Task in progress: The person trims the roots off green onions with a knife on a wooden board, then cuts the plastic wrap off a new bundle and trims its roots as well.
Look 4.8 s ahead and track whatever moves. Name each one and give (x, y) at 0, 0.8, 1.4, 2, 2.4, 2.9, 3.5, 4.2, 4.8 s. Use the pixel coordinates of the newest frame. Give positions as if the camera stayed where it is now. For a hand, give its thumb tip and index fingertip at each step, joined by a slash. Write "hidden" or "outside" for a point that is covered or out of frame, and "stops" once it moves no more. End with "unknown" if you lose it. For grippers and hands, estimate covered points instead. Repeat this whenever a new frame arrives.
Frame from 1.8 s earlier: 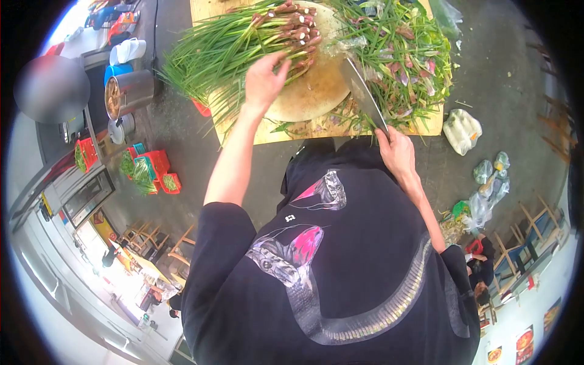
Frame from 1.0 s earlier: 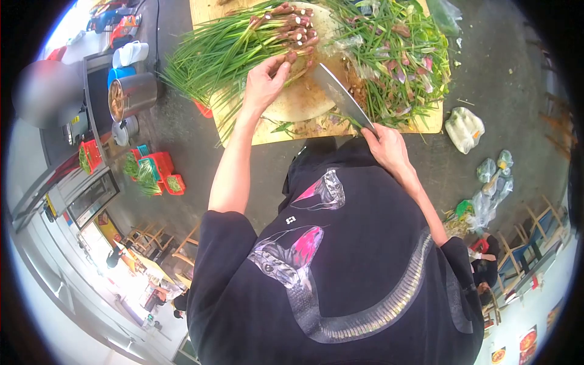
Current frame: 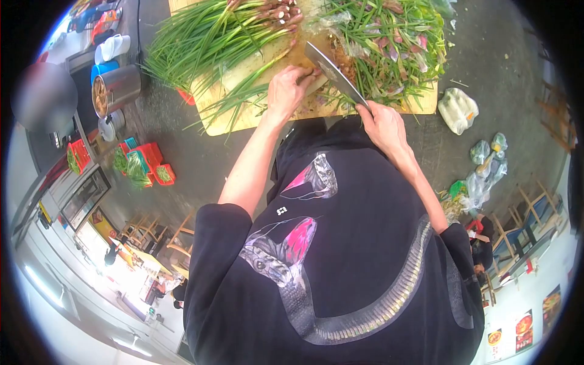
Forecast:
steel cleaver: (336, 77) (335, 77) (336, 76) (325, 72) (341, 73) (349, 59) stops
single green onion: (264, 89) (263, 89) (263, 88) (263, 88) (253, 85) (204, 32) hidden hidden hidden
single green onion: (262, 70) (262, 70) (262, 70) (262, 70) (262, 70) (262, 70) (253, 79) (238, 66) (254, 88)
left hand: (315, 78)/(310, 71) (312, 78)/(307, 72) (311, 79)/(307, 73) (312, 78)/(310, 71) (296, 82)/(295, 73) (240, 23)/(238, 18) (294, 57)/(289, 48) (283, 58)/(288, 45) (299, 76)/(301, 68)
right hand: (361, 108)/(368, 114) (361, 108)/(367, 114) (360, 109)/(368, 115) (346, 103)/(355, 108) (360, 104)/(367, 110) (363, 95)/(370, 102) (363, 95)/(370, 101) (363, 94)/(371, 100) (360, 90)/(367, 96)

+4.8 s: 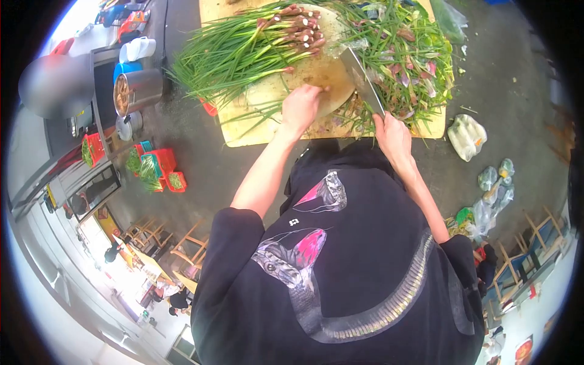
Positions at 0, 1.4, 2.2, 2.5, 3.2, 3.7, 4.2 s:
steel cleaver: (364, 83) (350, 92) (368, 90) (354, 84) (355, 86) (348, 79) (350, 78)
single green onion: (278, 106) (287, 104) (281, 105) (268, 106) (250, 51) hidden hidden
left hand: (321, 98)/(322, 91) (330, 93)/(329, 90) (324, 92)/(324, 84) (306, 90)/(306, 82) (287, 53)/(285, 34) (277, 63)/(258, 37) (272, 71)/(257, 32)
right hand: (376, 115)/(382, 121) (371, 121)/(380, 127) (384, 122)/(389, 128) (373, 115)/(380, 121) (371, 120)/(379, 126) (360, 113)/(367, 119) (357, 110)/(365, 116)

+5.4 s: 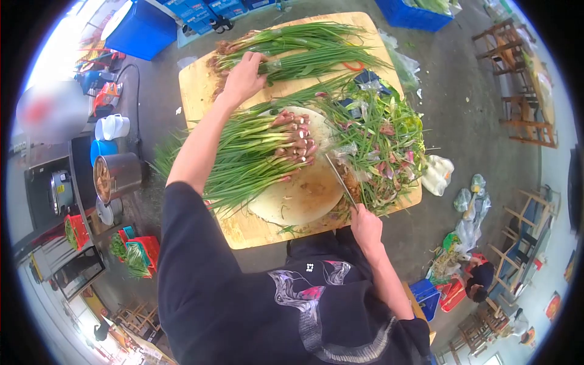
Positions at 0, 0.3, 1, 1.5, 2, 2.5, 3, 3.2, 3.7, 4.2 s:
steel cleaver: (341, 182) (341, 179) (346, 185) (353, 261) (332, 258) (337, 241) (351, 262) (340, 258) (315, 263) (311, 262)
bundle of green onions: (287, 67) (242, 86) (255, 223) (289, 253) (278, 242) (273, 238) (286, 238) (290, 246) (293, 250) (298, 254)
left hand: (263, 76)/(263, 59) (267, 101)/(263, 83) (238, 229)/(263, 206) (277, 262)/(298, 238) (271, 250)/(294, 227) (263, 247)/(286, 230) (282, 253)/(300, 235) (285, 261)/(302, 241) (291, 264)/(312, 243) (300, 272)/(323, 251)
right hand: (352, 210)/(357, 210) (352, 208)/(357, 209) (359, 213)/(362, 213) (372, 287)/(366, 285) (351, 287)/(351, 282) (350, 276)/(352, 272) (359, 290)/(354, 288) (348, 290)/(345, 282) (336, 290)/(336, 283) (334, 289)/(332, 282)

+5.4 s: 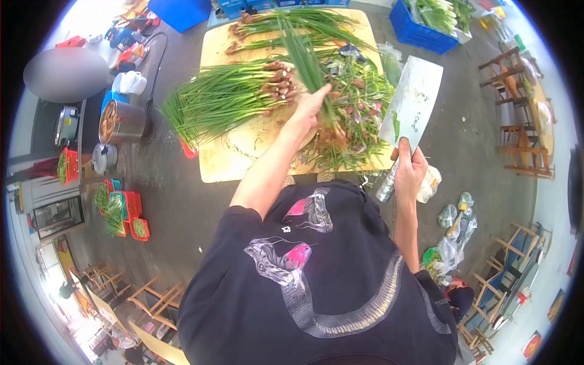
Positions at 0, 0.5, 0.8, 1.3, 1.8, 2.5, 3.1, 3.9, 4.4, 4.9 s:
steel cleaver: (412, 106) (416, 112) (407, 110) (342, 126) (323, 123) (311, 141) (314, 140) (318, 140) (318, 142) (313, 150)
bundle of green onions: (315, 87) (294, 98) (294, 104) (240, 148) (235, 132) (245, 131) stops
single green onion: hidden hidden hidden hidden hidden (242, 139) (250, 148) (261, 162) (254, 154) (251, 153)
left hand: (330, 84)/(331, 87) (311, 88)/(318, 92) (293, 90)/(312, 89) (240, 135)/(248, 132) (248, 132)/(251, 135) (270, 138)/(272, 133) (283, 143)/(280, 139) (289, 147)/(287, 145) (285, 136)/(283, 135) (284, 130)/(282, 128)
right hand: (404, 139)/(394, 147) (411, 141)/(403, 153) (406, 142)/(401, 157) (363, 156)/(366, 158) (335, 149)/(340, 156) (324, 169)/(329, 171) (333, 166)/(337, 165) (342, 161)/(348, 164) (340, 161)/(344, 166) (328, 164)/(332, 175)

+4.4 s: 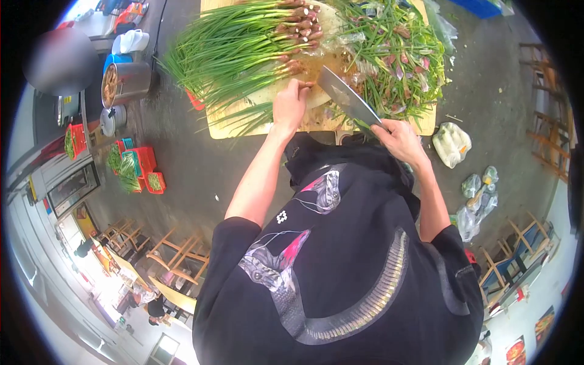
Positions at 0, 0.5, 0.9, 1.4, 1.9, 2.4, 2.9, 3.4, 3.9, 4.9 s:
steel cleaver: (349, 99) (342, 107) (335, 109) (360, 99) (340, 90) (341, 91) (342, 95) (348, 88) stops
single green onion: (268, 109) (265, 108) (241, 100) (290, 114) (294, 110) (296, 111) (295, 113) (291, 112) (238, 64) hidden
single green onion: hidden hidden (299, 144) (299, 144) (299, 144) (299, 144) (299, 144) (299, 144) (299, 144) (287, 114)
left hand: (306, 88)/(305, 86) (306, 80)/(302, 77) (302, 64)/(292, 63) (319, 91)/(315, 92) (325, 88)/(313, 95) (327, 87)/(317, 90) (327, 87)/(318, 90) (319, 91)/(316, 91) (281, 52)/(287, 47) (317, 94)/(315, 89)
right hand: (375, 126)/(379, 131) (360, 127)/(364, 139) (350, 131)/(352, 143) (374, 126)/(377, 141) (360, 123)/(363, 126) (357, 124)/(360, 126) (358, 128)/(364, 134) (362, 122)/(366, 127) (361, 115)/(366, 121) (365, 121)/(370, 128)

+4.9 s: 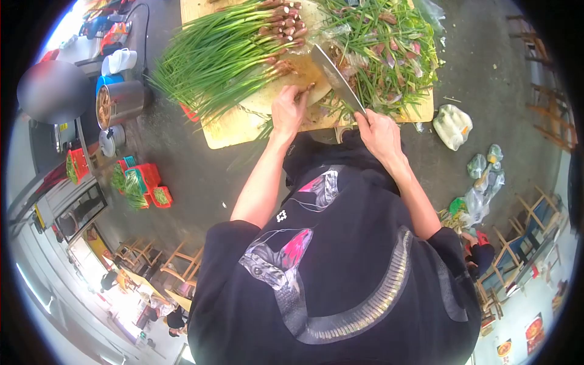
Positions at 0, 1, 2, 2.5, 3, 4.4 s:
steel cleaver: (339, 80) (327, 91) (342, 74) (345, 76) (324, 98) (349, 81)
single green onion: (275, 120) (274, 128) (222, 53) hidden hidden hidden
single green onion: hidden hidden hidden (243, 96) (270, 97) (279, 115)
left hand: (306, 93)/(303, 88) (306, 93)/(302, 91) (261, 34)/(256, 24) (284, 67)/(280, 58) (281, 63)/(279, 62) (318, 83)/(309, 87)
right hand: (359, 115)/(365, 122) (350, 123)/(358, 127) (359, 105)/(366, 111) (357, 106)/(363, 114) (339, 119)/(343, 131) (365, 115)/(366, 123)

